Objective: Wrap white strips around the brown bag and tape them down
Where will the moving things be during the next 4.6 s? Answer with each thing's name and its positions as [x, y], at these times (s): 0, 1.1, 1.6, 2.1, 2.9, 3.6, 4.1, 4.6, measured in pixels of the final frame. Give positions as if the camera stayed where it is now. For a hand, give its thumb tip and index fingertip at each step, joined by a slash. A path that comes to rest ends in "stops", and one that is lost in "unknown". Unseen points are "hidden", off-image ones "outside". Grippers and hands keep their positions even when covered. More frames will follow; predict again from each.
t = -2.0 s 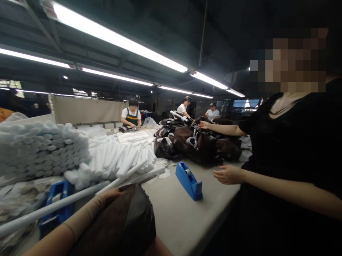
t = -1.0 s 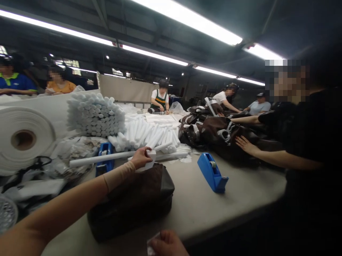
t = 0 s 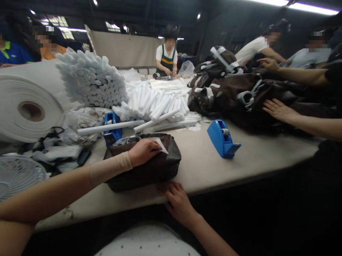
brown bag: [143, 164] [142, 162] [141, 162] [139, 164] [136, 161] stops
white wrapping strip: [161, 146] [159, 151] [159, 154] [158, 158] stops
left hand: [160, 151]/[164, 152] [159, 160]/[163, 161] [157, 165]/[163, 161] [160, 177]/[166, 174] [155, 171]/[161, 167] [157, 178]/[163, 173] [156, 178]/[164, 170] [154, 182]/[165, 171]
right hand: [169, 203]/[158, 190] [168, 181]/[164, 181] [169, 183]/[164, 185] [166, 188]/[162, 187] [158, 163]/[160, 163] [163, 155]/[163, 152] [161, 147]/[158, 143] [168, 171]/[165, 163]

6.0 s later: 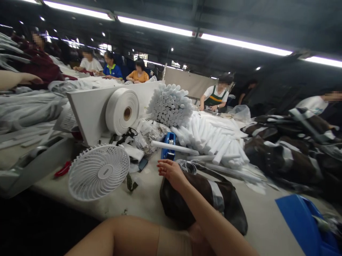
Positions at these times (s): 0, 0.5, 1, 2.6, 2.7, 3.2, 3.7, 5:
white wrapping strip: hidden [221, 214] hidden [221, 221] [222, 222] [222, 224] [222, 223] [214, 190]
right hand: [162, 156]/[160, 157] [179, 150]/[177, 146] [190, 130]/[192, 131] [167, 159]/[169, 163] [167, 159]/[170, 164] [169, 158]/[170, 165] [172, 153]/[173, 162] [168, 163]/[169, 165]

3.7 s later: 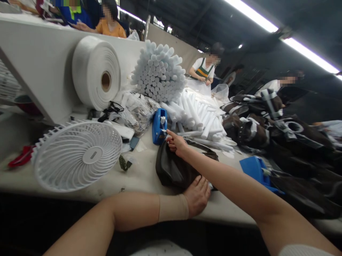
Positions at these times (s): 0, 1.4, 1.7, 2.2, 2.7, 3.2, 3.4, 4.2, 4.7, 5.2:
white wrapping strip: [209, 183] [204, 160] [206, 163] [206, 169] [209, 171] [209, 171] [209, 171] [209, 172] [210, 172] [218, 176]
small piece of clear tape: hidden [164, 138] [169, 139] [234, 194] [216, 198] [211, 194] [209, 194] hidden hidden hidden
left hand: [209, 195]/[210, 185] [208, 196]/[210, 192] [208, 197]/[213, 190] [204, 198]/[213, 188] [202, 199]/[215, 190] [200, 199]/[215, 191] [200, 198]/[214, 190] [199, 196]/[213, 190] [198, 196]/[215, 191] [196, 183]/[205, 173]
right hand: [167, 130]/[169, 139] [162, 140]/[164, 142] [171, 136]/[170, 143] [239, 199]/[235, 196] [221, 200]/[216, 199] [213, 197]/[211, 198] [210, 196]/[210, 199] [216, 203]/[218, 207] [222, 200]/[218, 200] [222, 200]/[223, 187]

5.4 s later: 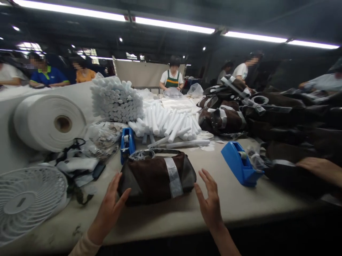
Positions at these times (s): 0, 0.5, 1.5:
left hand: [128, 188]/[124, 172] [137, 190]/[123, 173] [137, 193]/[126, 174]
right hand: [196, 185]/[199, 172] [194, 182]/[200, 174] [145, 147]/[146, 146]

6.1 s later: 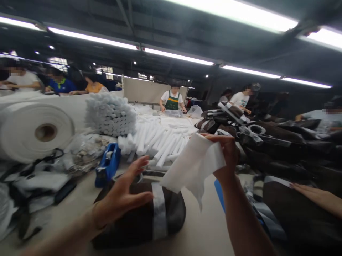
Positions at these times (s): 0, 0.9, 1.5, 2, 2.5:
white wrapping strip: [192, 164] [17, 221] outside [29, 182] [72, 210]
right hand: [208, 151]/[211, 142] [24, 182]/[13, 185] [18, 211]/outside [51, 160]/[43, 162] [77, 149]/[68, 144]

